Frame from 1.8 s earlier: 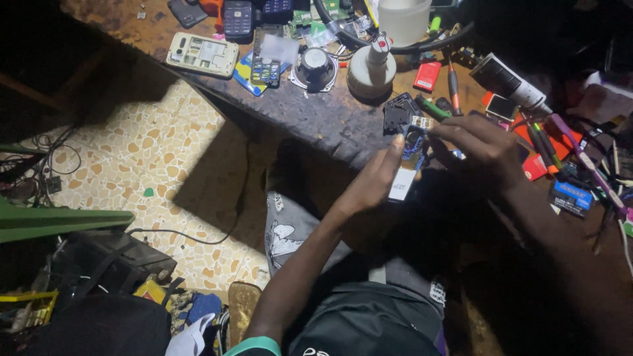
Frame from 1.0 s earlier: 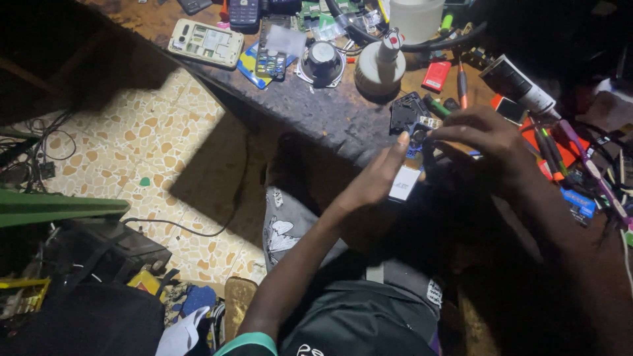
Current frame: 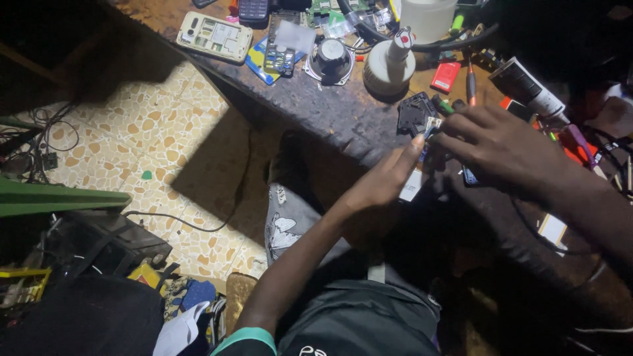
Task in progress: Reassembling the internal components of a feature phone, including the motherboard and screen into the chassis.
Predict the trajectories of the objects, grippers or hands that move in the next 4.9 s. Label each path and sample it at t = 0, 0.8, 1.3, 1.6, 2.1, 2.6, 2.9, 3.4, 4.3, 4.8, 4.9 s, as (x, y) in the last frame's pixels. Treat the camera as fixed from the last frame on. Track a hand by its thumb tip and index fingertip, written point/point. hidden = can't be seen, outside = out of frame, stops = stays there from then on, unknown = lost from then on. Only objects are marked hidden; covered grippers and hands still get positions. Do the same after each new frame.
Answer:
blue phone chassis with white-backed screen: (417, 167) (420, 163) (426, 164) (428, 164) (433, 163) (434, 163) (431, 161) (429, 159) (434, 162) (433, 154) (433, 154)
left hand: (422, 136)/(434, 174) (416, 133)/(440, 158) (416, 144)/(447, 162) (411, 147)/(443, 168) (419, 144)/(447, 176) (426, 141)/(447, 169) (415, 141)/(444, 165) (411, 141)/(446, 165) (426, 142)/(445, 144) (430, 137)/(443, 162) (427, 136)/(441, 163)
right hand: (472, 160)/(436, 139) (455, 149)/(455, 124) (440, 152)/(454, 135) (439, 155)/(451, 135) (439, 147)/(451, 137) (441, 149)/(448, 136) (442, 147)/(445, 133) (456, 128)/(451, 123) (454, 135)/(464, 133) (448, 137)/(457, 133) (449, 135)/(454, 133)

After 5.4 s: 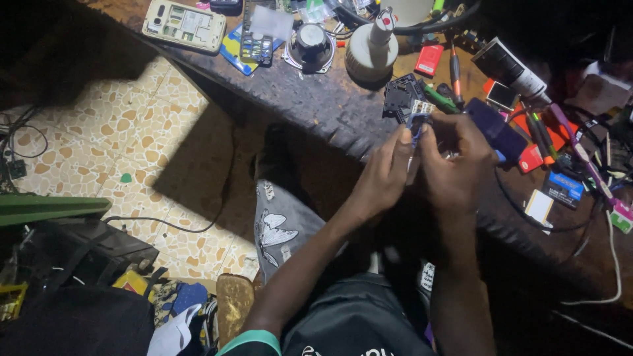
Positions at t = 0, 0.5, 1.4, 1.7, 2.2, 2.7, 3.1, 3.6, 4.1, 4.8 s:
left hand: (403, 129)/(421, 154) (403, 130)/(426, 139) (411, 127)/(425, 143) (405, 121)/(426, 154) (407, 122)/(425, 155) (403, 120)/(425, 154) (401, 117)/(423, 159) (401, 118)/(422, 154) (395, 128)/(431, 152) (395, 130)/(430, 153)
right hand: (429, 125)/(432, 118) (433, 128)/(432, 117) (432, 119)/(429, 114) (439, 120)/(437, 112) (436, 121)/(430, 114) (435, 119)/(433, 113) (429, 121)/(426, 120) (431, 117)/(425, 119) (421, 126)/(417, 121) (422, 133)/(420, 127)

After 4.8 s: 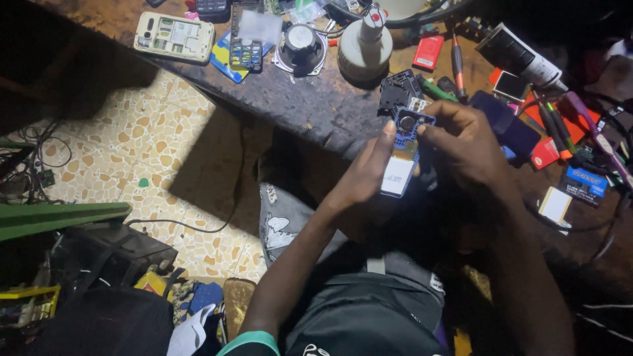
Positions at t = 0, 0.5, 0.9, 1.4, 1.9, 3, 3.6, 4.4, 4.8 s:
blue phone chassis with white-backed screen: (404, 153) (403, 153) (403, 155) (397, 152) (386, 152) (357, 157) (364, 162) (372, 167) (369, 166)
small black plastic inner cover: (394, 95) (394, 95) (394, 95) (394, 95) (394, 95) (392, 100) (370, 134) (372, 141) (374, 139)
left hand: (384, 134)/(425, 154) (387, 129)/(428, 146) (387, 130)/(427, 150) (387, 131)/(421, 150) (383, 133)/(400, 148) (323, 137)/(374, 153) (354, 142)/(367, 134) (360, 143)/(379, 173) (359, 145)/(379, 172)
right hand: (413, 135)/(411, 129) (411, 137)/(408, 126) (414, 132)/(413, 125) (422, 132)/(424, 111) (512, 190)/(516, 177) (402, 92)/(402, 78) (364, 129)/(365, 118) (378, 125)/(374, 140) (383, 141)/(369, 142)

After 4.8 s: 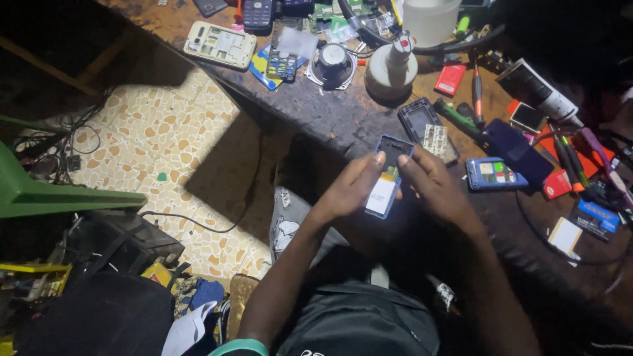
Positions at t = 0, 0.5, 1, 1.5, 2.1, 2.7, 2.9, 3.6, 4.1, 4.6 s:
blue phone chassis with white-backed screen: (388, 178) (389, 179) (394, 181) (392, 180) (391, 183) (400, 179) (406, 179) (394, 180) (391, 174) (393, 174)
small black plastic inner cover: (395, 153) (397, 155) (403, 154) (396, 155) (402, 159) (412, 152) (418, 153) (397, 154) (408, 160) (478, 165)
left hand: (381, 156)/(397, 184) (393, 165)/(398, 186) (401, 170)/(402, 190) (396, 167)/(397, 189) (381, 178)/(393, 161) (387, 179)/(411, 139) (395, 188)/(421, 142) (372, 168)/(407, 151) (362, 151)/(406, 155) (367, 151)/(405, 159)
right hand: (402, 157)/(389, 156) (404, 158)/(389, 154) (406, 159)/(398, 163) (403, 167)/(413, 153) (388, 170)/(394, 170) (397, 159)/(408, 168) (399, 163)/(407, 168) (406, 163)/(413, 139) (410, 164)/(420, 149) (489, 157)/(487, 143)

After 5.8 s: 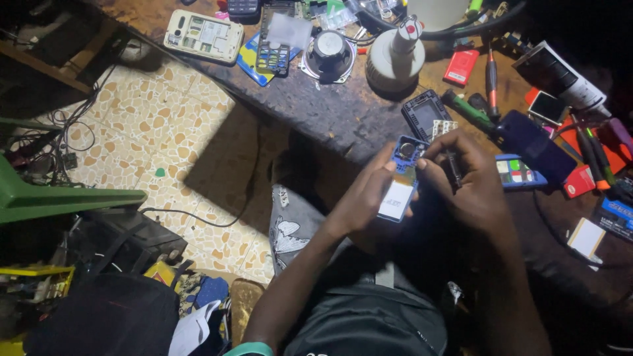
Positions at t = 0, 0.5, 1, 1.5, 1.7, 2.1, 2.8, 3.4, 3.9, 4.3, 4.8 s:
small black plastic inner cover: (452, 168) (448, 177) (447, 174) (462, 170) (463, 171) (450, 166) (451, 171) (445, 168) (469, 183) (439, 185) (442, 183)
left hand: (394, 166)/(419, 160) (400, 172)/(421, 164) (404, 175)/(423, 164) (412, 172)/(422, 167) (412, 169)/(421, 161) (407, 169)/(418, 168) (409, 168)/(420, 166) (405, 170)/(414, 174) (406, 169)/(424, 165) (404, 174)/(416, 161) (399, 178)/(415, 161)
right hand: (420, 166)/(426, 157) (418, 174)/(418, 159) (412, 163)/(422, 151) (422, 161)/(439, 152) (428, 164)/(440, 146) (417, 167)/(432, 153) (421, 173)/(429, 155) (417, 171)/(431, 156) (436, 171)/(443, 158) (407, 172)/(411, 157) (416, 169)/(415, 159)

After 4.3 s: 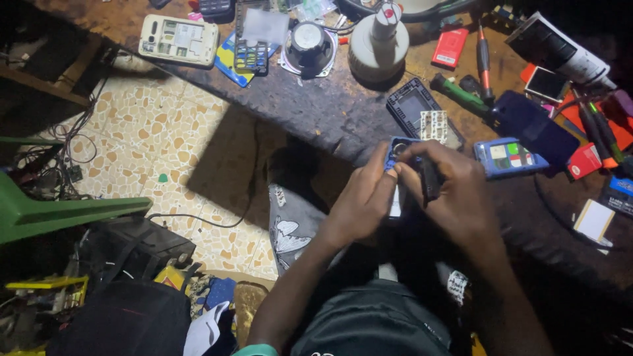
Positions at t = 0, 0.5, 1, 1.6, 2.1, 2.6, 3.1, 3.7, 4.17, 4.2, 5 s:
small black plastic inner cover: (429, 179) (432, 177) (421, 173) (449, 174) (442, 178) (447, 177) (443, 179) (440, 187) (447, 190) (451, 189) (439, 186)
right hand: (395, 167)/(398, 151) (404, 164)/(402, 153) (399, 166)/(403, 156) (420, 168)/(427, 153) (411, 167)/(408, 154) (419, 165)/(414, 152) (413, 166)/(416, 152) (412, 171)/(405, 159) (418, 169)/(415, 159) (421, 171)/(418, 160) (410, 169)/(405, 157)

